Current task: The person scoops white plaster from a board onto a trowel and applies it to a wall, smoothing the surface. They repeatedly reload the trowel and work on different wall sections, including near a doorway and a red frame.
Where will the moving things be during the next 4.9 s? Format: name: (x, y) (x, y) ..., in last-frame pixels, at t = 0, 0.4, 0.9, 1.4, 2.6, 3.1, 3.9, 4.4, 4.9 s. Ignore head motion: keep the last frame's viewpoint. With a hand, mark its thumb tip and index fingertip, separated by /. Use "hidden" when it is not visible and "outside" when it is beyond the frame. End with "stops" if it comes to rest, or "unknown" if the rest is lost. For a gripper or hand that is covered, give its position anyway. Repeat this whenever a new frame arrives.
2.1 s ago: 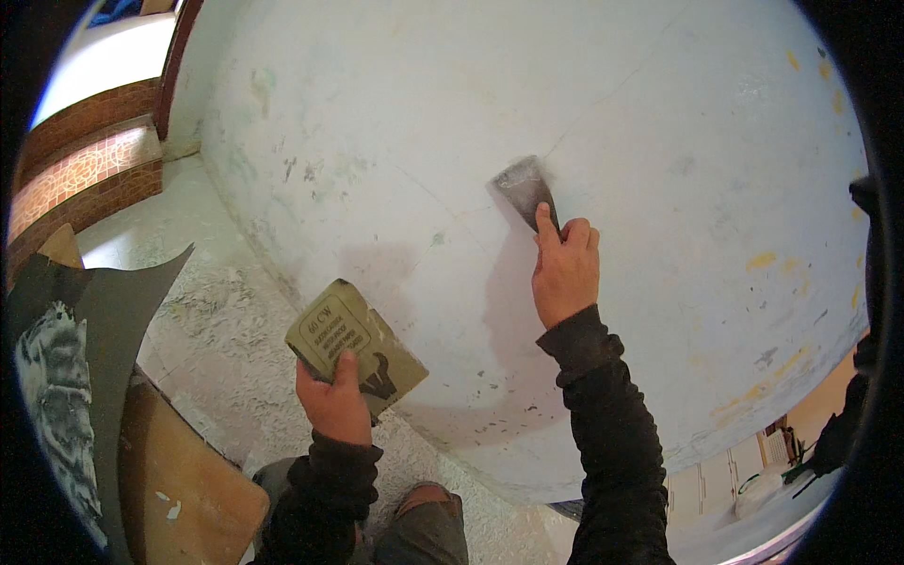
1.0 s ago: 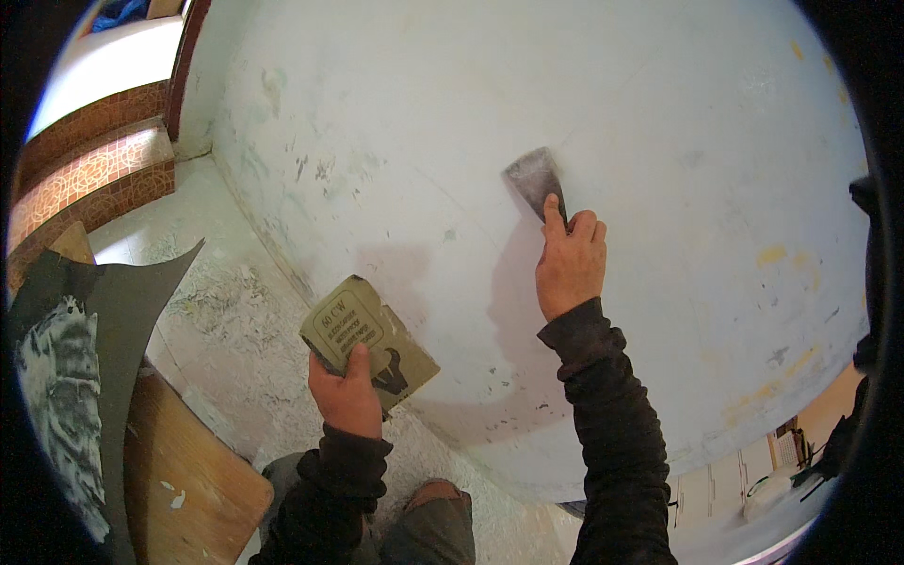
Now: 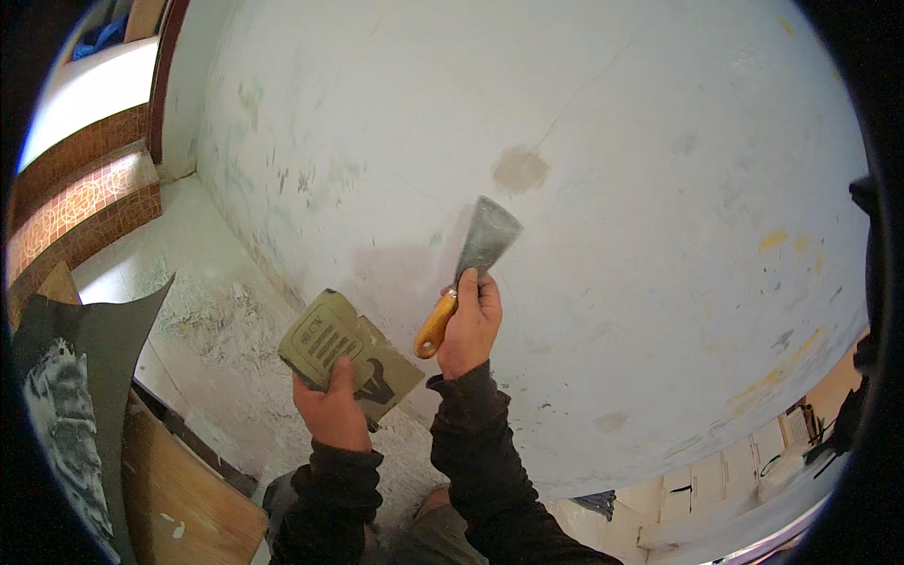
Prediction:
putty knife with yellow handle: (476, 258) (501, 244) (511, 206) (497, 224) (447, 264) (492, 204) (462, 220) (480, 248) (506, 368)
folded olive-green sandpaper: (347, 356) (340, 354) (345, 356) (347, 356) (341, 356) (335, 356) (328, 356) (326, 357) (342, 360)
left hand: (343, 358)/(322, 342) (331, 358)/(310, 341) (336, 359)/(314, 343) (339, 359)/(318, 343) (336, 359)/(315, 342) (327, 358)/(306, 344) (321, 359)/(299, 345) (317, 362)/(295, 349) (335, 363)/(320, 343)
right hand: (469, 274)/(465, 272) (503, 248)/(494, 250) (516, 209)/(511, 217) (498, 225)/(493, 235) (446, 265)/(443, 271) (490, 209)/(485, 218) (463, 221)/(457, 230) (479, 253)/(469, 261) (524, 346)/(474, 376)

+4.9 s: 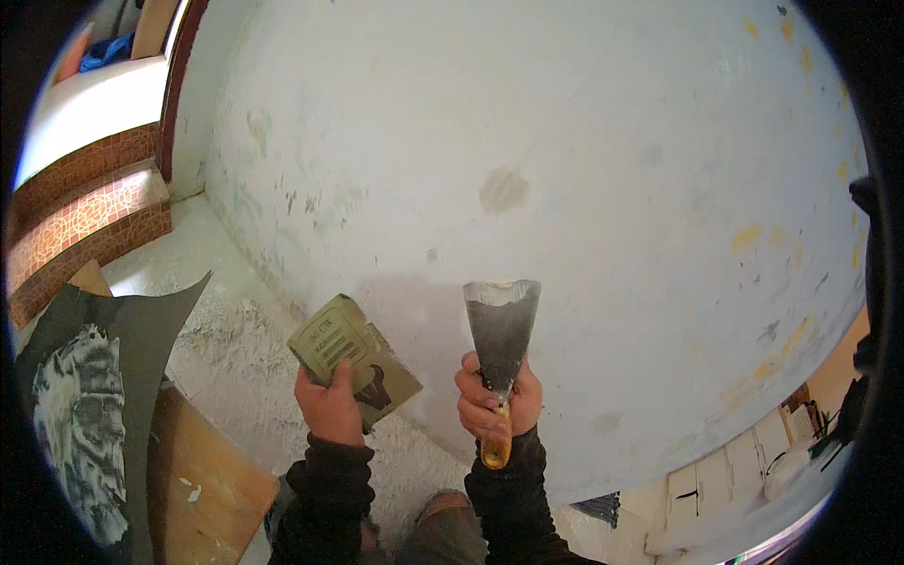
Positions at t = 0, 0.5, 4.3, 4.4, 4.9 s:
putty knife with yellow handle: (500, 360) (489, 394) (101, 332) (135, 305) (187, 310)
folded olive-green sandpaper: (353, 360) (379, 374) (419, 366) (419, 367) (407, 366)
left hand: (347, 362)/(332, 345) (375, 374)/(370, 359) (403, 367)/(385, 346) (400, 368)/(384, 348) (388, 367)/(372, 348)
right hand: (516, 341)/(471, 366) (487, 438)/(477, 390) (104, 293)/(107, 273) (134, 275)/(140, 262) (182, 295)/(184, 280)

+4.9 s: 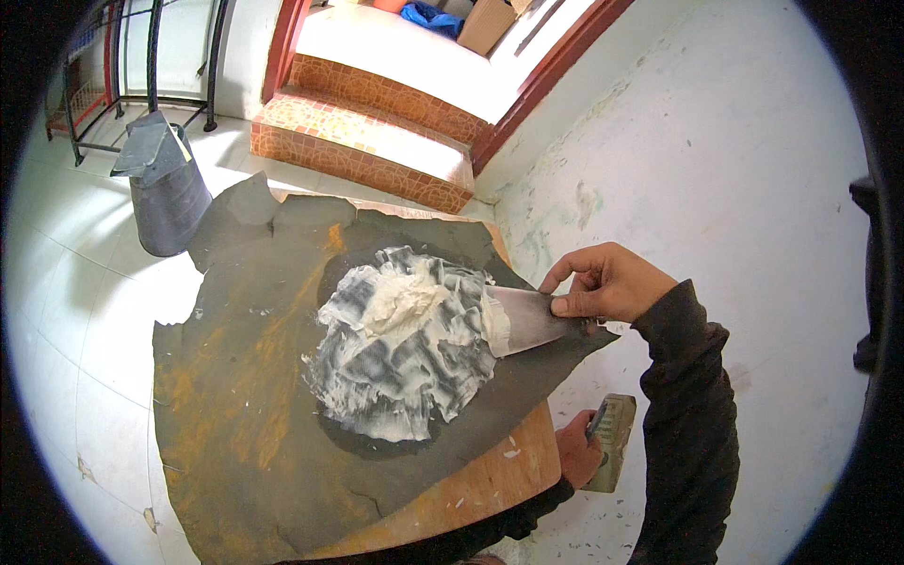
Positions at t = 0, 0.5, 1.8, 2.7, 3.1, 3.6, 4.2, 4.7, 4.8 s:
putty knife with yellow handle: (544, 318) (535, 329) (683, 441) (662, 493) (653, 494) (638, 489) (636, 481) (645, 512) (642, 513)
folded olive-green sandpaper: (610, 442) (609, 442) (602, 432) (624, 456) (622, 449) (621, 446) (615, 447) stops
left hand: (598, 435)/(594, 416) (597, 436)/(594, 417) (598, 434)/(597, 416) (626, 458)/(627, 445) (622, 452)/(622, 438) stops
right hand: (555, 308)/(550, 296) (555, 322)/(557, 309) (675, 470)/(669, 432) (659, 505)/(666, 487) (647, 515)/(660, 497) (633, 513)/(646, 494) (626, 509)/(639, 487) (645, 521)/(654, 502) (640, 522)/(653, 504)

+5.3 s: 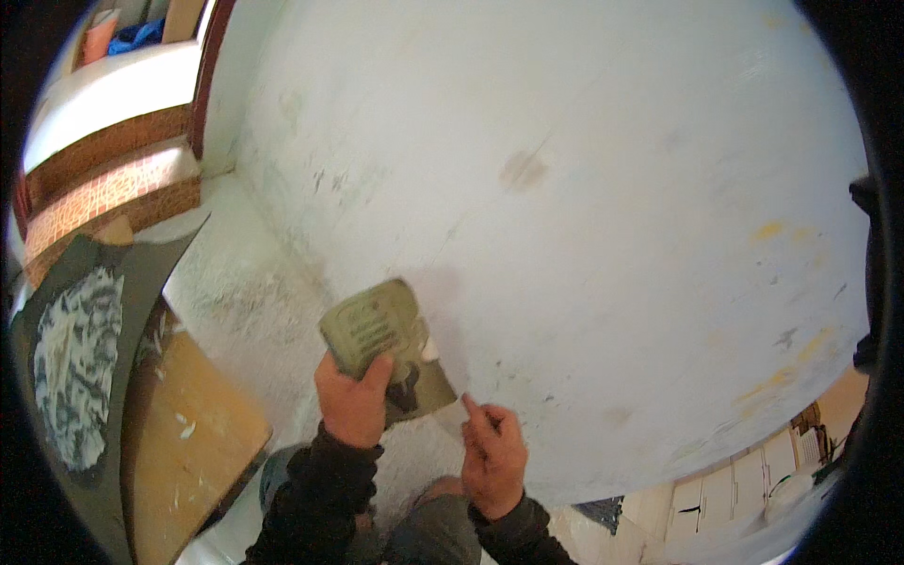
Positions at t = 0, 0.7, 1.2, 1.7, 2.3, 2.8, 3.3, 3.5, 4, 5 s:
folded olive-green sandpaper: (387, 350) (380, 345) (412, 352) (486, 391) hidden hidden hidden hidden hidden hidden
left hand: (387, 357)/(378, 340) (380, 351)/(362, 325) (413, 365)/(403, 344) (491, 407)/(482, 390) unknown
right hand: (468, 430)/(468, 401) (480, 430)/(485, 408) (480, 457)/(476, 443) (568, 536)/(553, 533) unknown

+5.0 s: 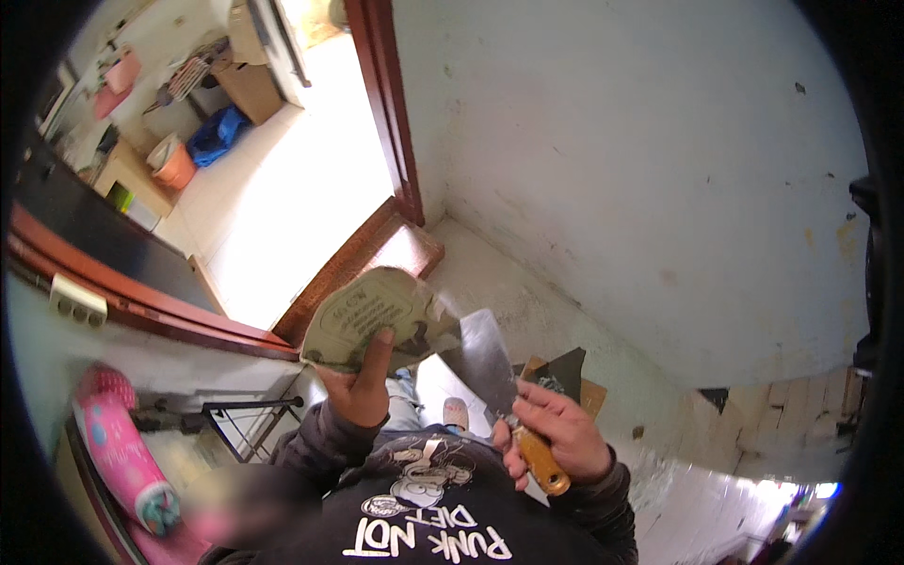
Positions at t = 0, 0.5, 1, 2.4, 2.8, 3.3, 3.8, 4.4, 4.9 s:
putty knife with yellow handle: (501, 393) (438, 239) (412, 188) (401, 199) (411, 197) (573, 136) outside outside outside
folded olive-green sandpaper: (381, 323) (363, 180) (350, 147) (341, 134) (364, 164) (422, 140) (459, 102) (456, 72) (456, 64)
left hand: (384, 338)/(368, 309) (366, 184)/(370, 164) (355, 146)/(359, 132) (343, 147)/(346, 123) (356, 176)/(362, 155) (422, 147)/(425, 130) (459, 106)/(457, 93) (449, 73)/(447, 64) (453, 63)/(456, 57)
right hand: (526, 406)/(499, 393) (459, 250)/(436, 249) (428, 198)/(411, 191) (414, 218)/(399, 218) (427, 215)/(406, 207) (590, 150)/(560, 150) outside outside outside

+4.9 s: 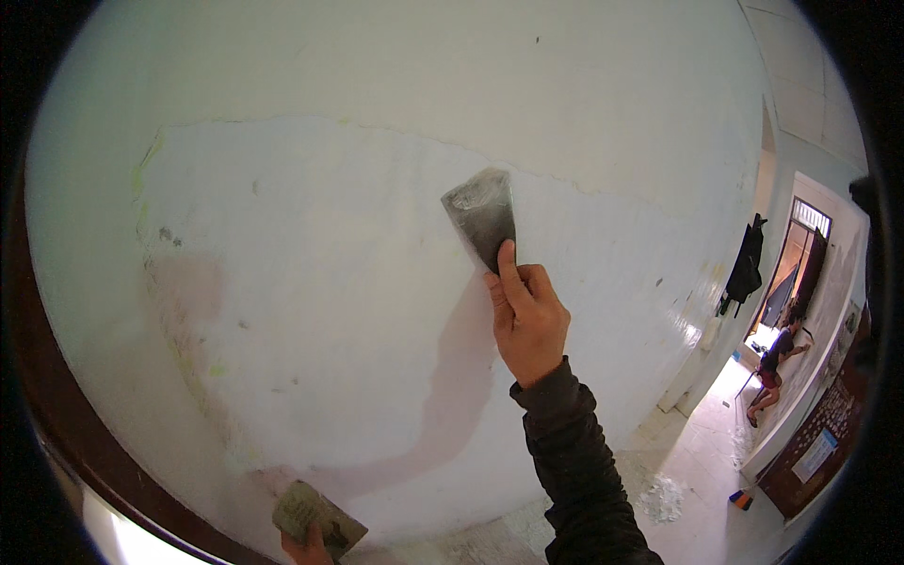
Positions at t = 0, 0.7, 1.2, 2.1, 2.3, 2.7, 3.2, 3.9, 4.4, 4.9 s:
putty knife with yellow handle: (492, 237) (516, 226) (457, 252) (428, 260) (435, 300) (486, 236) (448, 261) (482, 301) (475, 226) (513, 353)
folded olive-green sandpaper: (318, 518) (323, 521) (325, 519) (321, 515) (326, 516) (330, 519) (333, 518) (338, 520) (335, 523) (347, 514)
left hand: (314, 520)/(307, 506) (322, 523)/(312, 512) (327, 522)/(316, 509) (317, 521)/(297, 506) (321, 521)/(300, 509) (329, 524)/(320, 509) (330, 524)/(321, 509) (335, 524)/(325, 510) (335, 525)/(324, 512) (345, 519)/(334, 505)
right hand: (493, 281)/(507, 239) (511, 277)/(529, 239) (423, 302)/(461, 264) (392, 306)/(429, 270) (416, 351)/(446, 308) (466, 270)/(492, 245) (423, 305)/(451, 279) (475, 337)/(487, 310) (463, 278)/(485, 248) (528, 384)/(511, 353)

